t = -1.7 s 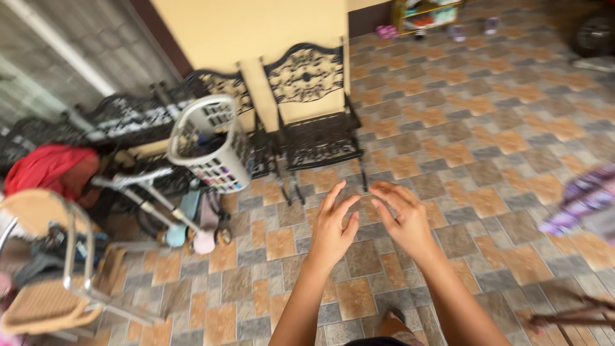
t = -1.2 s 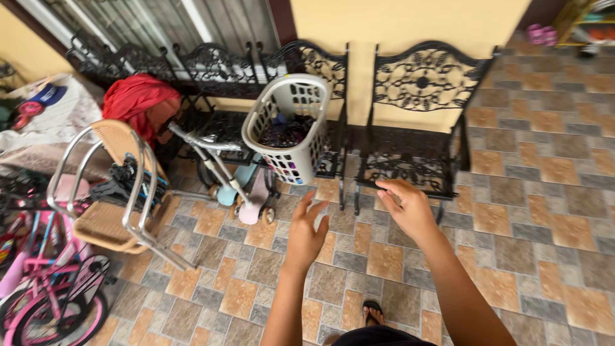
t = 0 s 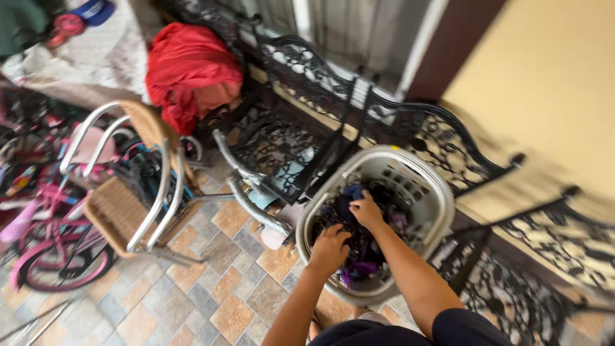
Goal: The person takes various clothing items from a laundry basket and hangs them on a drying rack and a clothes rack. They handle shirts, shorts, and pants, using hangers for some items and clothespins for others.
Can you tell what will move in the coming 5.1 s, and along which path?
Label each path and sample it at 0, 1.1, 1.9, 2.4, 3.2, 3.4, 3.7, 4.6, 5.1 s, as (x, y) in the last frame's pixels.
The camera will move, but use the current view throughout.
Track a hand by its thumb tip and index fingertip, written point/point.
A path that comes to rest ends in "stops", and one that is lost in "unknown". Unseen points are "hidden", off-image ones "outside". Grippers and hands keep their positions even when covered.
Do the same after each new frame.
navy blue T-shirt: (350, 203) (368, 260) outside outside outside (26, 318) outside (18, 289) outside
black plastic hanger: hidden hidden hidden hidden hidden hidden hidden (161, 179) (89, 265)
left hand: (346, 247)/(349, 234) (377, 226)/(381, 205) outside/(108, 337) outside outside outside outside (38, 325)/(18, 308) (17, 341)/outside
right hand: (349, 206)/(350, 202) (381, 227)/(392, 201) (179, 274)/(170, 257) outside/(102, 345) (105, 286)/(103, 286) (121, 265)/(120, 265) (176, 210)/(179, 208) (175, 198)/(169, 197) (70, 279)/(83, 277)

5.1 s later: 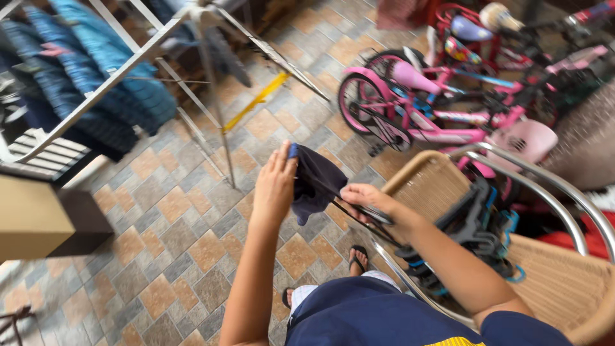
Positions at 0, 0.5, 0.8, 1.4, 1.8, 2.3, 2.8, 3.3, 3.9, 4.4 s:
navy blue T-shirt: (315, 183) (164, 200) (134, 245) outside outside outside outside outside outside outside
black plastic hanger: (357, 210) (155, 254) (96, 260) outside outside outside outside outside outside outside
left hand: (288, 173)/(293, 154) (176, 244)/(171, 227) (164, 310)/(143, 291) outside outside outside outside outside outside outside
right hand: (344, 193)/(344, 200) (189, 185)/(196, 198) (114, 189)/(120, 194) outside outside outside outside outside outside outside

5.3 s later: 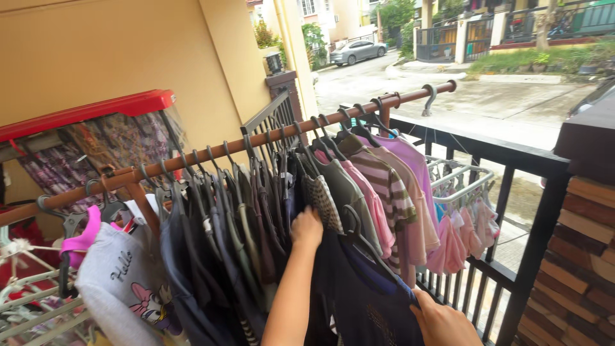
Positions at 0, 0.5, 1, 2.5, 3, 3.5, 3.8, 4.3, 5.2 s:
navy blue T-shirt: (370, 298) (372, 293) (346, 258) (311, 257) hidden hidden hidden hidden hidden
black plastic hanger: (356, 240) (352, 232) (319, 183) (284, 190) hidden hidden hidden hidden hidden
left hand: (316, 212)/(307, 209) (347, 179)/(330, 159) (283, 176)/(278, 168) outside outside unknown
right hand: (413, 308)/(413, 287) (405, 303)/(406, 281) (359, 236)/(360, 219) outside outside unknown

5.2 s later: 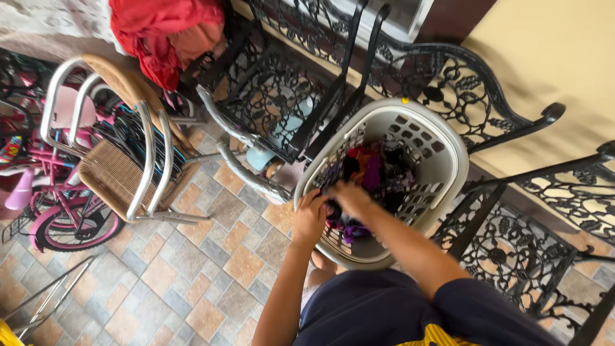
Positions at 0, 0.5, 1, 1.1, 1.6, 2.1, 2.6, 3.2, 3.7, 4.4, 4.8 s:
rust-red T-shirt: (360, 159) (360, 159) (373, 143) (380, 146) (413, 125) (405, 146) (364, 214) (221, 312) (177, 323) (94, 269) (76, 266)
black plastic hanger: hidden hidden hidden hidden hidden hidden hidden hidden hidden (164, 161) (188, 159)
black speckled garment: (336, 187) (409, 151) (410, 155) (413, 144) (406, 183) (406, 183) (406, 183) (406, 183) (406, 183) hidden hidden
crimson garment: hidden (355, 175) (347, 209) (347, 209) (347, 209) (347, 209) (347, 209) (347, 209) (347, 209) hidden hidden
left hand: (322, 205)/(325, 196) (350, 202)/(348, 196) (379, 166)/(378, 154) (378, 160)/(375, 153) (417, 155)/(425, 142) (324, 145)/(323, 125) (335, 193)/(334, 182) (208, 316)/(212, 305) outside (90, 299)/(75, 289) (97, 296)/(77, 287)
right hand: (342, 203)/(331, 194) (421, 154)/(420, 138) (417, 166)/(419, 147) (417, 165)/(419, 142) (393, 156)/(389, 142) (455, 130)/(445, 112) (344, 182)/(340, 178) (228, 246)/(225, 242) (180, 253)/(178, 249) (175, 189)/(176, 189) (206, 165)/(205, 165)

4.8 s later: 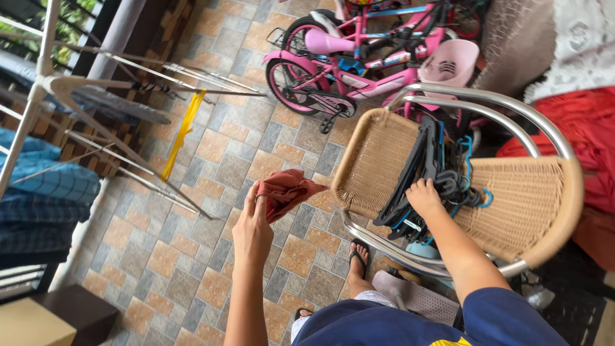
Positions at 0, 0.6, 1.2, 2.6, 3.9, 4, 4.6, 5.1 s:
rust-red T-shirt: (286, 192) (268, 234) (125, 308) outside outside outside outside outside
black plastic hanger: (415, 173) (333, 202) (173, 344) outside outside outside outside outside
left hand: (259, 213)/(263, 187) (252, 226)/(246, 205) (188, 312)/(184, 313) outside outside outside outside outside
right hand: (412, 194)/(410, 189) (363, 218)/(355, 205) (182, 297)/(178, 295) outside outside outside outside outside

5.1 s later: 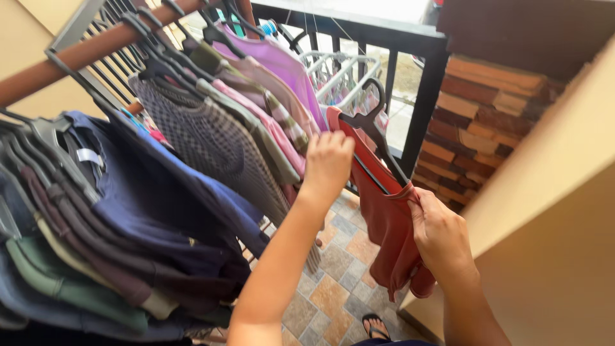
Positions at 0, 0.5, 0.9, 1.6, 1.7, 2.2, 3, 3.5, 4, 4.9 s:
rust-red T-shirt: (389, 221) (409, 171) (409, 134) (352, 127) (352, 120) (352, 120) hidden hidden hidden hidden
black plastic hanger: (366, 124) (423, 41) outside (317, 19) (302, 1) (302, 1) hidden hidden hidden hidden
left hand: (347, 153)/(348, 146) (305, 119)/(301, 113) (301, 150)/(295, 141) (301, 146)/(298, 136) (305, 142)/(303, 130) (277, 206)/(262, 183) outside unknown
right hand: (411, 199)/(411, 189) (395, 157)/(394, 151) (364, 103)/(364, 101) (322, 86)/(326, 78) (322, 89)/(333, 68) (273, 202)/(260, 180) outside outside unknown

